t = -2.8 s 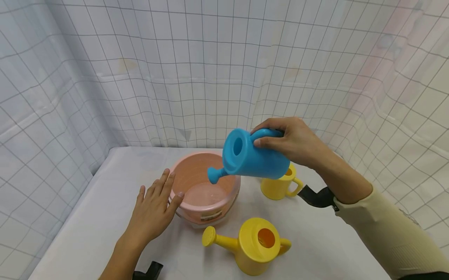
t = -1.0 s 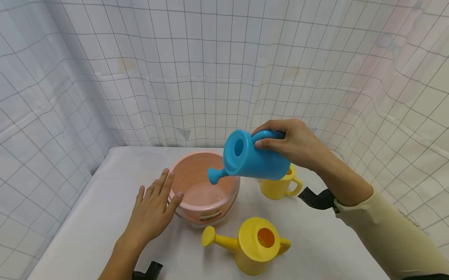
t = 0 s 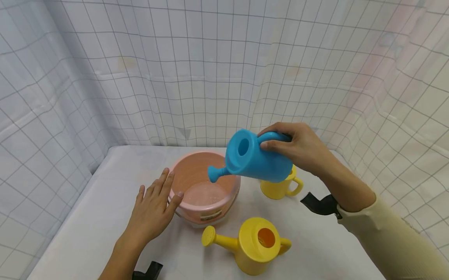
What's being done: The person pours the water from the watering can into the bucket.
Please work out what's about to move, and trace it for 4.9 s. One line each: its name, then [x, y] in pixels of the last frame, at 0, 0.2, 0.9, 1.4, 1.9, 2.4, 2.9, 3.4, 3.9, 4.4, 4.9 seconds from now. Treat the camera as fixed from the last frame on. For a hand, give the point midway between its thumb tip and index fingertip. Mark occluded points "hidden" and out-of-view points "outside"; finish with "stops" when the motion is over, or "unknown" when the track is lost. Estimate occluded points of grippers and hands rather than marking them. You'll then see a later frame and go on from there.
blue watering can: [259, 158] [260, 159] [265, 161] [271, 164] [276, 169] [278, 171] [281, 173] [282, 179] [284, 188] [285, 193] [288, 202]
right hand: [252, 141] [255, 142] [267, 146] [279, 149] [287, 155] [291, 157] [295, 163] [299, 171] [298, 184] [298, 193] [301, 201]

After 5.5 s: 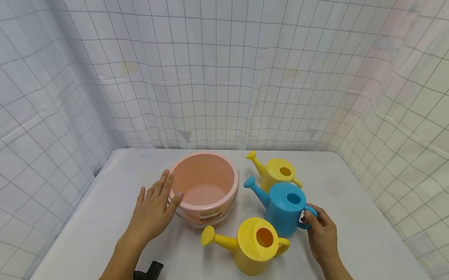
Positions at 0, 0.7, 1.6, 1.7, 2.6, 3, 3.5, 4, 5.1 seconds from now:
right hand: [297, 206] [297, 209] [290, 213] [290, 213] [297, 202] [299, 187] [296, 179] [292, 178] [286, 177]

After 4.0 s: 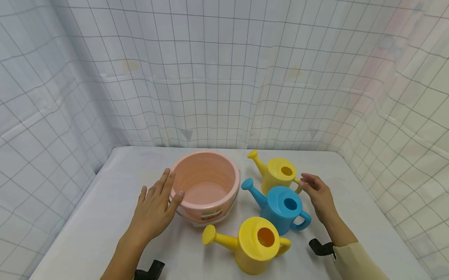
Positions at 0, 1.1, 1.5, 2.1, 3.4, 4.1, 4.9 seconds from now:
yellow watering can: [279, 177] [279, 177] [280, 176] [279, 176] [287, 177] [289, 177] [298, 166]
right hand: [293, 177] [287, 177] [286, 179] [286, 182] [295, 180] [298, 178] [308, 165]

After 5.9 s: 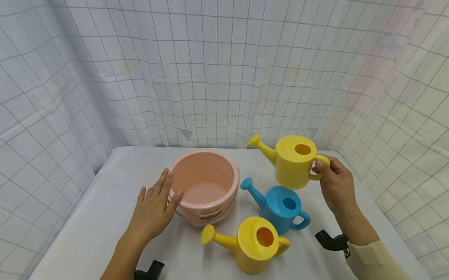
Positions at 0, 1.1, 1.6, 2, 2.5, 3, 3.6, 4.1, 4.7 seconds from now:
yellow watering can: [295, 162] [286, 162] [280, 164] [278, 164] [276, 165] [275, 166] [275, 165] [273, 164] [268, 162]
right hand: [307, 159] [301, 157] [295, 157] [292, 156] [289, 154] [285, 154] [283, 153] [280, 150] [271, 147]

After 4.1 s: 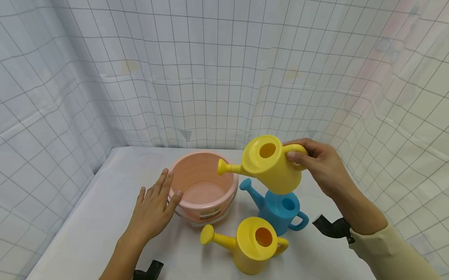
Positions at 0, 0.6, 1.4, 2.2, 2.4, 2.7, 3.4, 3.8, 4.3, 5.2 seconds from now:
yellow watering can: [272, 164] [266, 163] [258, 160] [256, 159] [255, 158] [254, 158] [253, 157] [252, 156] stops
right hand: [279, 150] [270, 147] [259, 144] [253, 143] [252, 143] [251, 142] [248, 140] [245, 140] stops

